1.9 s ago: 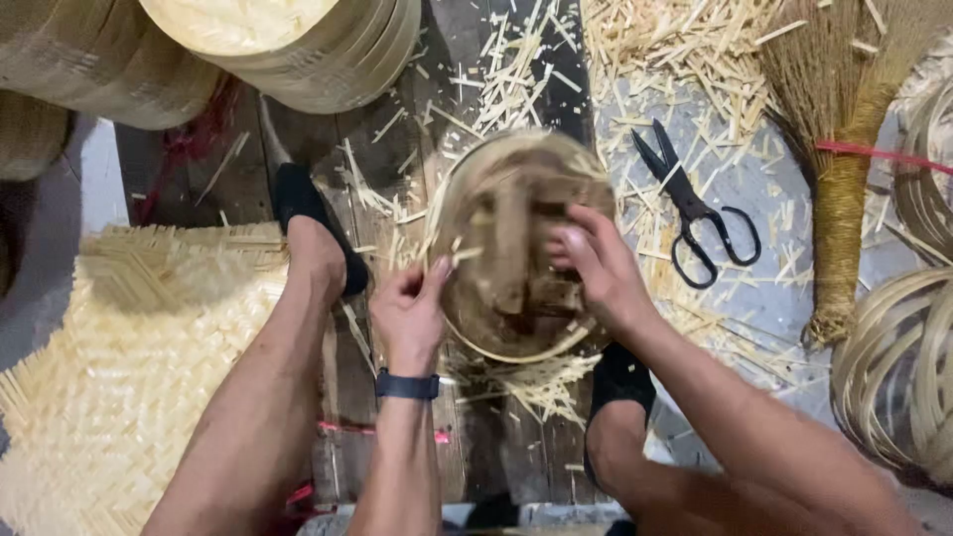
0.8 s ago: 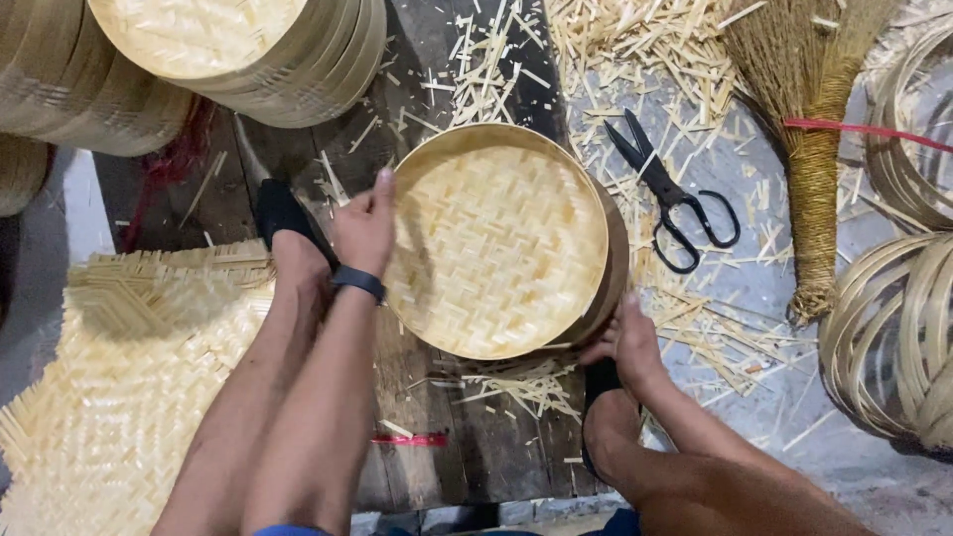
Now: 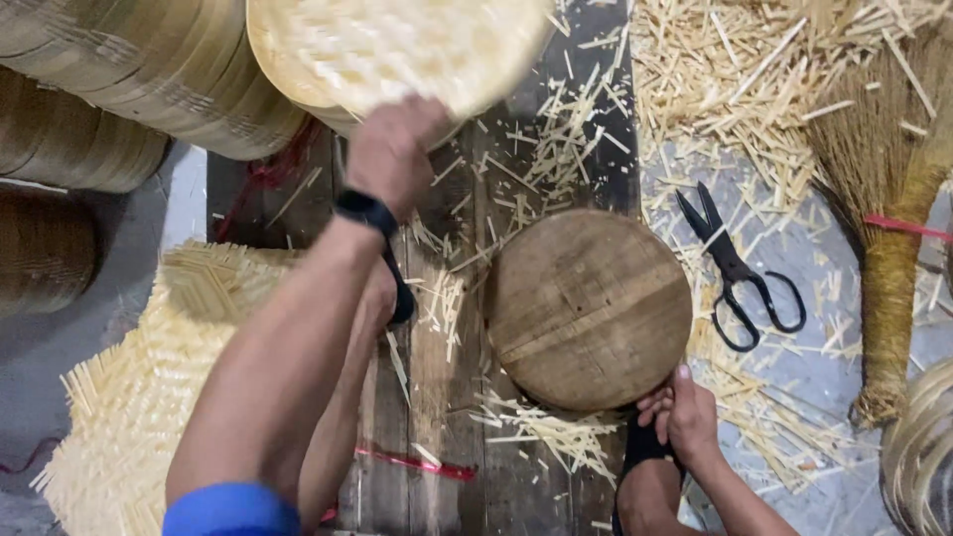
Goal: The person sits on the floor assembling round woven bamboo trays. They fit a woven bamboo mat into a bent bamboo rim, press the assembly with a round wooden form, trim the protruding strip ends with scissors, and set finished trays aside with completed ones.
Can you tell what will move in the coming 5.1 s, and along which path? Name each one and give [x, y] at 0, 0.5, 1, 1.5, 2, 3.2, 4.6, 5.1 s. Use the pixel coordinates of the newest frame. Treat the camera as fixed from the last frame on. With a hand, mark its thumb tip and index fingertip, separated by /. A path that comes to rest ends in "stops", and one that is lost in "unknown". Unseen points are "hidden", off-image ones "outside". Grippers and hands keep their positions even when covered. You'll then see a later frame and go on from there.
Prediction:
round woven bamboo tray: [399, 37] [321, 14] [328, 67] stops
woven bamboo mat: [149, 417] [149, 417] [149, 417] [95, 504] outside [585, 303] [550, 287] [555, 289]
left hand: [407, 110]/[436, 110] [373, 109]/[386, 79] [305, 368]/[264, 337] [297, 432]/[192, 404] outside [486, 304]/[467, 302] [465, 303]/[450, 297] [472, 300]/[453, 295]
right hand: [687, 368]/[649, 396] [686, 368]/[651, 398] [684, 354]/[653, 386] [677, 351]/[649, 379] [683, 348]/[658, 374] [578, 357]/[584, 310] unknown

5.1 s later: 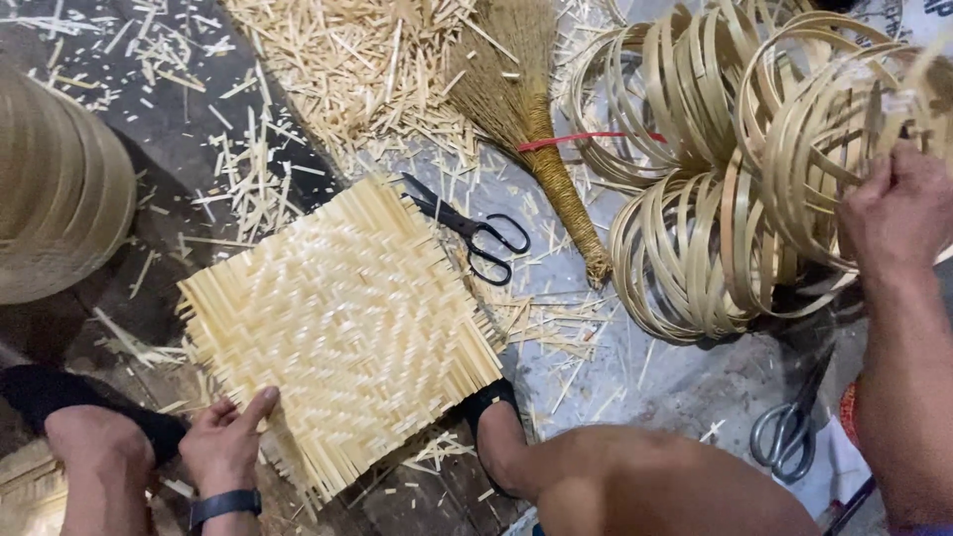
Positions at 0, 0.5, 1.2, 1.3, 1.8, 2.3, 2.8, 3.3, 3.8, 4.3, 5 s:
bent bamboo rim hoop: [871, 156] [732, 277] [440, 530] outside outside [409, 469] [371, 457] [277, 361] [308, 376] [299, 351] [328, 343]
left hand: [265, 394]/[246, 403] [310, 322]/[309, 309] [187, 477]/[278, 479] [178, 471]/[267, 514] [199, 478]/[278, 529] [244, 452]/[289, 464] [197, 466]/[231, 499] [145, 483]/[186, 507] [127, 454]/[156, 479] [165, 465]/[196, 466] [233, 411]/[223, 396]

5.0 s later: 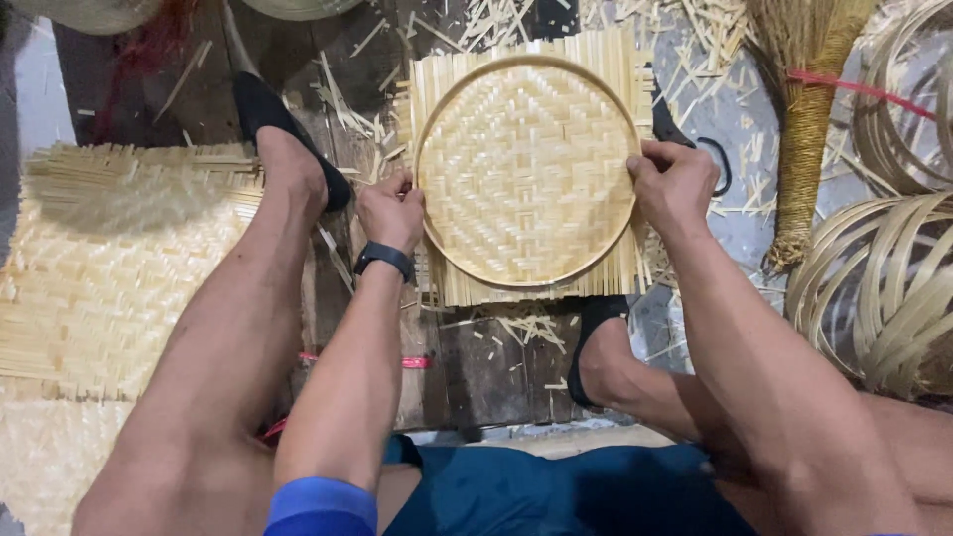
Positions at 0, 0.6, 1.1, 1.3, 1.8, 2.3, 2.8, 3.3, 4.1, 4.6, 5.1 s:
woven bamboo mat: [527, 170] [527, 170] [527, 170] [527, 170] [573, 150] [553, 173] [550, 167] [519, 169] [545, 194] [535, 189] [538, 183]
bent bamboo rim hoop: [527, 170] [528, 168] [535, 182] [542, 184] [568, 164] [548, 177] [546, 170] [517, 171] [544, 194] [533, 197] [537, 188]
left hand: [416, 185]/[413, 167] [422, 188]/[416, 175] [432, 194]/[431, 187] [443, 188]/[425, 173] [544, 49]/[545, 40] [535, 42]/[511, 76] [523, 32]/[507, 48] [426, 110]/[419, 120] [415, 168]/[436, 174] [411, 161]/[430, 163] [506, 225]/[480, 170]
right hand: [636, 153]/[647, 137] [633, 161]/[643, 153] [651, 170]/[658, 166] [648, 174]/[665, 157] [525, 259]/[532, 198] [591, 28]/[587, 78] [649, 65]/[633, 116] [670, 69]/[688, 57] [673, 156]/[636, 166] [652, 161]/[628, 183] [550, 176]/[543, 116]

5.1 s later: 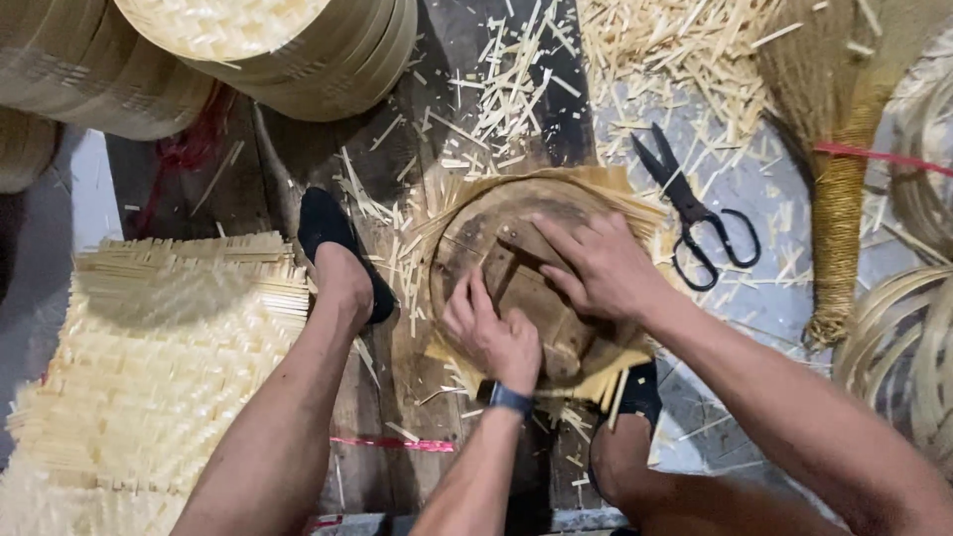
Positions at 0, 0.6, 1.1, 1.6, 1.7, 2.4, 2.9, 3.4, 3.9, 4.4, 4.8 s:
round wooden form: [533, 280] [547, 311] [548, 298] [534, 290] [530, 277] [522, 273] [525, 271] [530, 281] [520, 280] [523, 281] [528, 286]
woven bamboo mat: [533, 277] [549, 307] [547, 296] [530, 292] [526, 279] [520, 273] [523, 272] [527, 283] [516, 283] [519, 283] [525, 288]
bent bamboo rim hoop: [533, 280] [547, 311] [548, 298] [534, 290] [530, 277] [522, 273] [525, 271] [530, 281] [520, 280] [523, 281] [528, 286]
large black scissors: [689, 205] [689, 205] [689, 205] [684, 215] [688, 222] [648, 238] [643, 213] [623, 217] [607, 209] [595, 205] [602, 211]
left hand: [507, 313]/[477, 262] [562, 225]/[549, 171] [568, 224]/[551, 188] [579, 257]/[491, 233] [586, 274]/[516, 223] [581, 286]/[544, 222] [582, 308]/[563, 235] [567, 328]/[578, 256] [585, 285]/[517, 251] [580, 314]/[536, 257] [571, 338]/[549, 269]
right hand: [544, 272]/[532, 213] [620, 262]/[646, 241] [610, 268]/[630, 278] [696, 279]/[717, 248] [697, 287]/[710, 257] [672, 260]/[700, 261] [670, 230]/[699, 219] [644, 239]/[683, 218] [635, 237]/[671, 211] [631, 237]/[668, 216] [631, 226]/[666, 213]

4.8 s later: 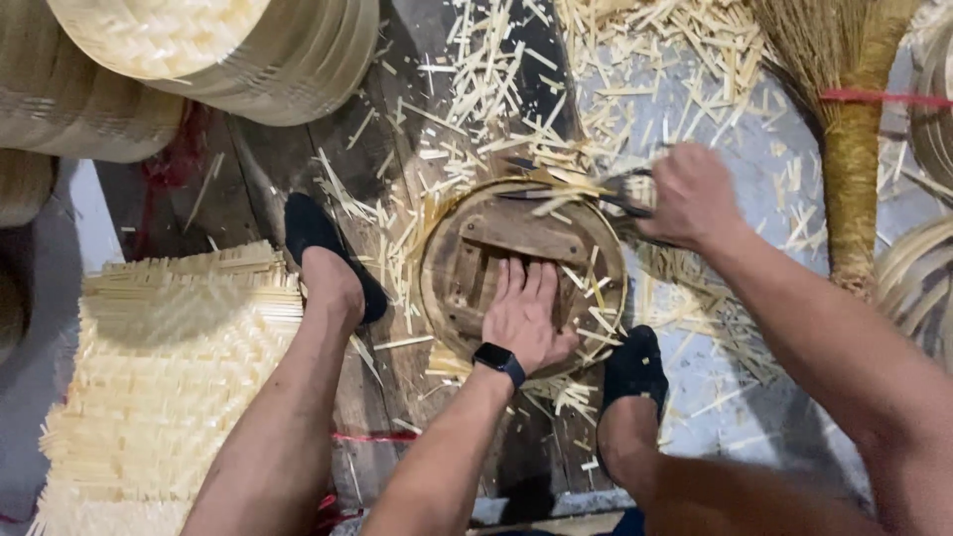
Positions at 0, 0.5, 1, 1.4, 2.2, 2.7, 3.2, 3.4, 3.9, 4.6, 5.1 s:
round wooden form: [523, 278] [511, 273] [514, 279] [514, 280] [511, 281] [507, 279] [503, 278] [510, 283] [506, 286] [515, 284] [517, 288]
woven bamboo mat: [523, 278] [510, 273] [514, 278] [512, 280] [510, 281] [506, 279] [501, 279] [507, 284] [504, 286] [513, 284] [516, 288]
bent bamboo rim hoop: [523, 278] [510, 273] [514, 278] [512, 280] [510, 281] [506, 279] [501, 279] [507, 284] [504, 286] [513, 284] [516, 288]
large black scissors: [603, 191] [610, 186] [598, 201] [626, 198] [614, 198] [620, 223] [633, 245] [633, 237] [608, 205] [620, 199] [627, 199]
left hand: [569, 332]/[544, 260] [593, 265]/[495, 225] [583, 305]/[521, 227] [570, 333]/[539, 237] [593, 280]/[508, 246] [597, 293]/[515, 249] [592, 294]/[512, 249] [593, 295]/[514, 249] [589, 309]/[517, 255] [581, 355]/[540, 270] [551, 373]/[545, 292]
right hand: [636, 205]/[674, 188] [632, 224]/[675, 185] [638, 229]/[668, 190] [654, 201]/[683, 195] [651, 210]/[676, 209] [630, 262]/[680, 228] [634, 283]/[684, 260] [649, 265]/[683, 255] [646, 225]/[669, 207] [642, 212]/[679, 199] [655, 215]/[690, 193]

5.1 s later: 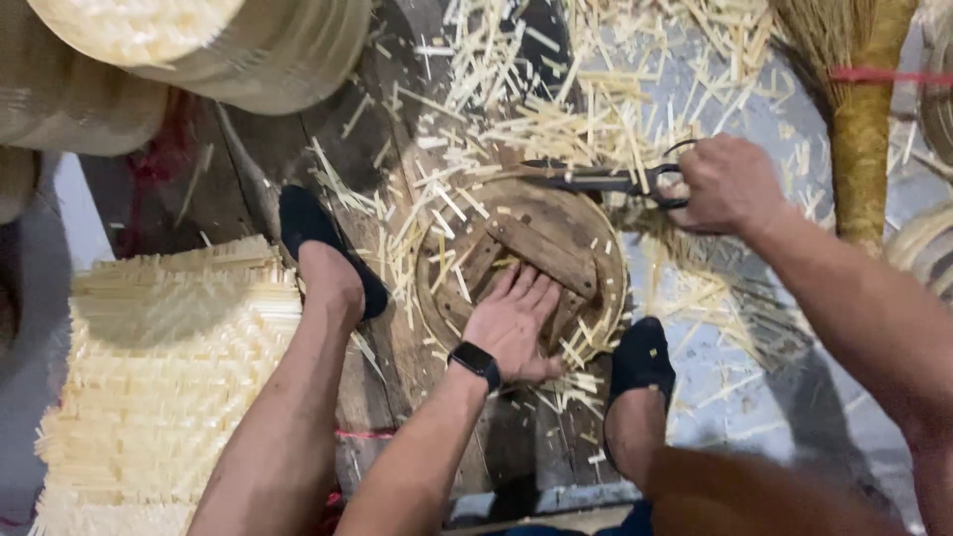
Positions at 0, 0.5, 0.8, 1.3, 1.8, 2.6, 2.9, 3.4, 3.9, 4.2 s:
round wooden form: [521, 275] [520, 282] [523, 282] [525, 281] [525, 282] [534, 292] [527, 289] [532, 292] [535, 245] [539, 248]
woven bamboo mat: [521, 275] [519, 282] [522, 282] [523, 281] [522, 281] [534, 289] [527, 283] [532, 289] [534, 242] [539, 247]
bent bamboo rim hoop: [521, 275] [519, 282] [522, 282] [523, 281] [522, 281] [534, 289] [527, 283] [532, 289] [534, 242] [539, 247]
large black scissors: [633, 182] [626, 181] [582, 176] [607, 172] [649, 92] [716, 124] stops
left hand: [557, 361]/[551, 279] [527, 370]/[551, 297] [518, 370]/[551, 310] [517, 350]/[545, 323] [540, 350]/[539, 325] [576, 189]/[552, 189] [464, 215]/[447, 212] [444, 256]/[435, 246] [462, 304]/[451, 312] [479, 329]/[471, 327]
right hand: [662, 198]/[699, 175] [666, 187]/[699, 179] [617, 185]/[650, 159] [650, 176]/[673, 163] [681, 152]/[722, 118] [619, 253]/[630, 256] [624, 284]/[634, 272] [627, 293]/[639, 283] [645, 265]/[651, 257] [639, 274]/[645, 279]

